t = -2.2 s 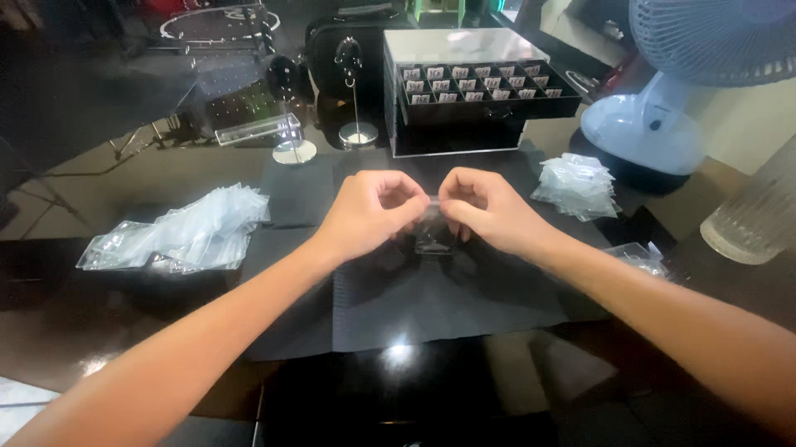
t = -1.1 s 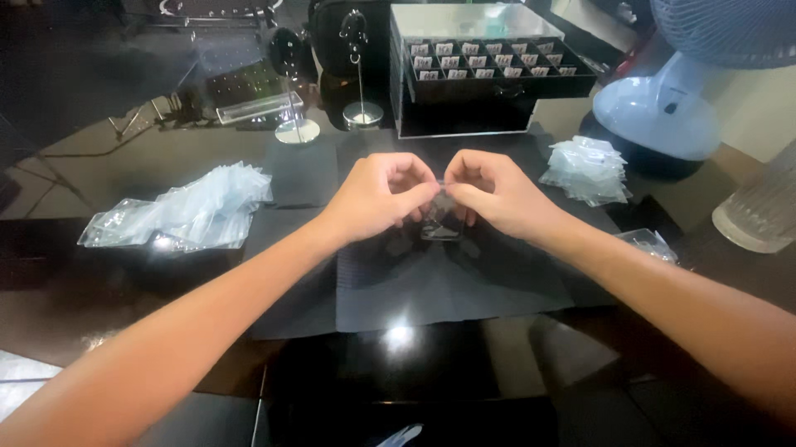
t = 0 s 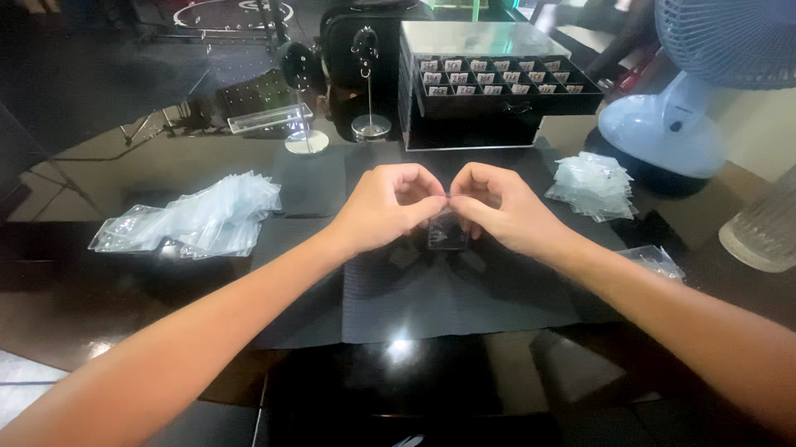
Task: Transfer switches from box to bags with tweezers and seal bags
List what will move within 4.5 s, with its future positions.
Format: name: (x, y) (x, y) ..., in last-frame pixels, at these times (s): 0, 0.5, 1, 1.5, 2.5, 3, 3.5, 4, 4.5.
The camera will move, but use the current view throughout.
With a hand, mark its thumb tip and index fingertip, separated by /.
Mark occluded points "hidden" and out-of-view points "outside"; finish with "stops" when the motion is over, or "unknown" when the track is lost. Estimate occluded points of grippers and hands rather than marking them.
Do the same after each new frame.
small clear zip bag: (448, 226) (446, 219) (445, 213) (438, 201) (462, 205) (599, 138) hidden hidden hidden
left hand: (441, 204)/(443, 200) (443, 193)/(443, 194) (444, 182)/(445, 183) (433, 175)/(436, 177) (451, 184)/(450, 183) (442, 197)/(448, 195) (372, 163)/(377, 190) (185, 231)/(202, 204) (188, 226)/(204, 207)
right hand: (453, 203)/(449, 206) (456, 193)/(451, 196) (459, 190)/(455, 192) (460, 180)/(456, 183) (462, 184)/(460, 184) (611, 135)/(609, 138) (595, 155)/(604, 129) (546, 209)/(553, 214) (535, 214)/(539, 220)

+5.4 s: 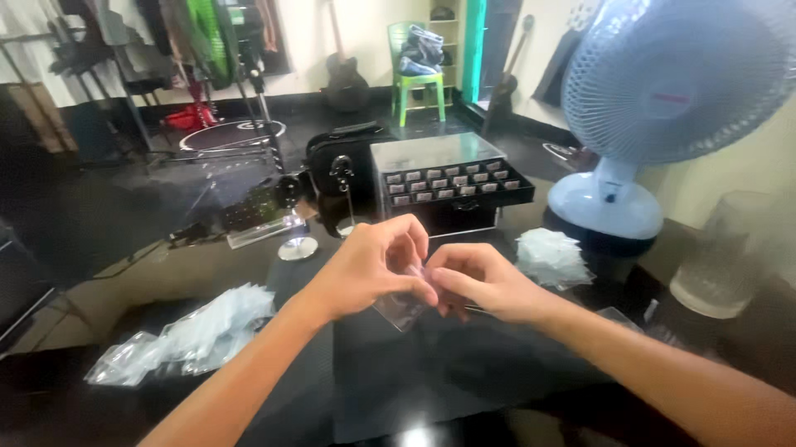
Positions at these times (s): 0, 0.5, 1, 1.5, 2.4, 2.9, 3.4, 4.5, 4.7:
small clear zip bag: (405, 302) (418, 307) (421, 306) (425, 307) (430, 309) (432, 316) (434, 292) (409, 270) (411, 269)
metal tweezers: (478, 310) (478, 310) (478, 310) (478, 310) (478, 310) (478, 310) (478, 310) (501, 176) (496, 143)
left hand: (440, 306)/(424, 264) (423, 298)/(416, 284) (428, 290)/(425, 284) (428, 296)/(419, 286) (434, 287)/(423, 286) (443, 307)/(438, 298) (444, 312)/(443, 270) (426, 279)/(412, 252) (427, 282)/(413, 255)
right hand: (434, 274)/(425, 287) (432, 294)/(432, 301) (433, 293)/(433, 304) (434, 301)/(432, 306) (442, 283)/(445, 287) (436, 306)/(436, 310) (436, 293)/(450, 296) (499, 170)/(500, 166) (493, 139)/(505, 136)

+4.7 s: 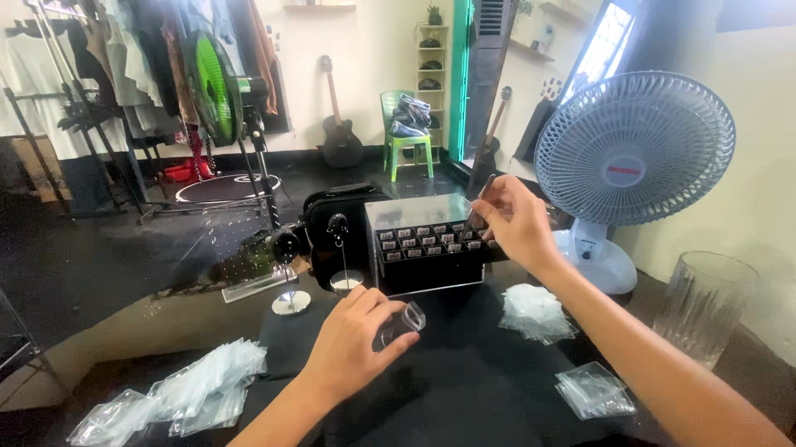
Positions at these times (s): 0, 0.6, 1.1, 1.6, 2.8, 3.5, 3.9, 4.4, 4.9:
small clear zip bag: (400, 323) (403, 328) (406, 330) (404, 331) (405, 330) (404, 329) (405, 328) (397, 331) (416, 350)
metal tweezers: (476, 207) (471, 215) (469, 219) (472, 219) (474, 217) (472, 218) (425, 280) (478, 362) (483, 375)
left hand: (416, 335)/(403, 309) (418, 341)/(404, 318) (418, 346)/(406, 321) (419, 346)/(407, 320) (418, 346)/(407, 321) (419, 344)/(405, 321) (420, 340)/(403, 320) (413, 322)/(388, 335) (431, 351)/(409, 343)
right hand: (474, 204)/(484, 201) (471, 209)/(481, 210) (472, 211)/(483, 212) (473, 213)/(484, 217) (471, 213)/(482, 214) (474, 210)/(486, 209) (425, 277)/(433, 273) (461, 358)/(461, 352) (411, 327)/(411, 328)

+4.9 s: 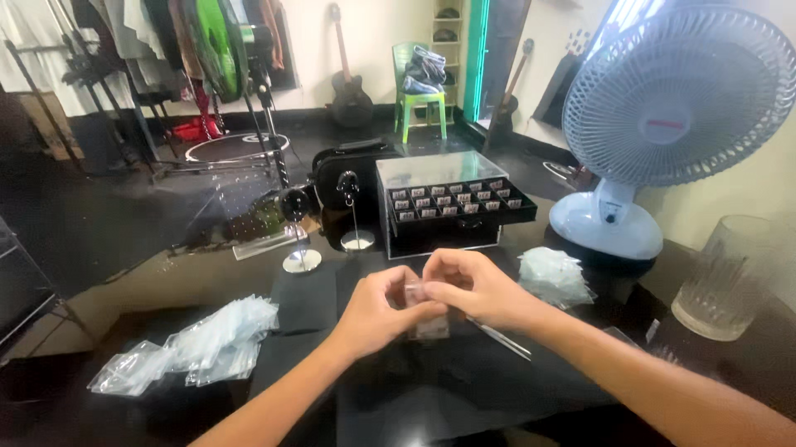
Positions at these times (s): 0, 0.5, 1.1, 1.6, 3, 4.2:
small clear zip bag: (428, 312) (438, 306) (429, 302) (429, 309) (437, 300) (544, 248)
left hand: (444, 312)/(421, 304) (423, 288)/(422, 287) (418, 281)/(417, 285) (423, 286)/(419, 290) (427, 282)/(429, 275) (423, 297)/(429, 296)
right hand: (424, 288)/(423, 290) (429, 285)/(427, 285) (433, 281)/(430, 282) (428, 285)/(426, 285) (430, 280)/(428, 279) (533, 245)/(540, 236)

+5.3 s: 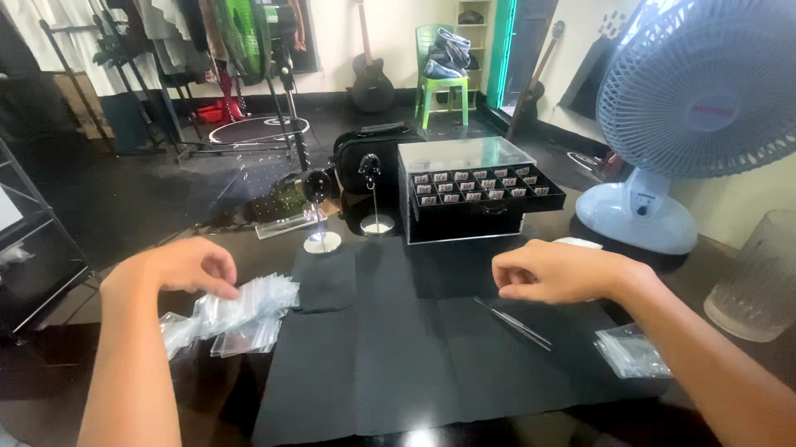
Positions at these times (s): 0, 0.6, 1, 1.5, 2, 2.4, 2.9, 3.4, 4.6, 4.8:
small clear zip bag: hidden (417, 311) (436, 309) (430, 317) (441, 299) (444, 293) (435, 281) stops
metal tweezers: (512, 324) (512, 324) (512, 324) (512, 324) (512, 324) (512, 324) (521, 323) (546, 163) (530, 161) (532, 160)
left hand: (238, 296)/(230, 296) (444, 299)/(433, 276) (443, 293)/(438, 280) (444, 299)/(437, 288) (454, 321)/(454, 286) (457, 305)/(461, 282) (447, 285)/(444, 266) (450, 299)/(447, 273) stops
right hand: (503, 293)/(514, 297) (442, 285)/(436, 295) (448, 284)/(446, 298) (446, 298)/(444, 302) (450, 297)/(453, 301) (456, 293)/(461, 289) (495, 319)/(510, 316) (525, 174)/(549, 166) (510, 175)/(523, 174) (512, 170)/(524, 170)

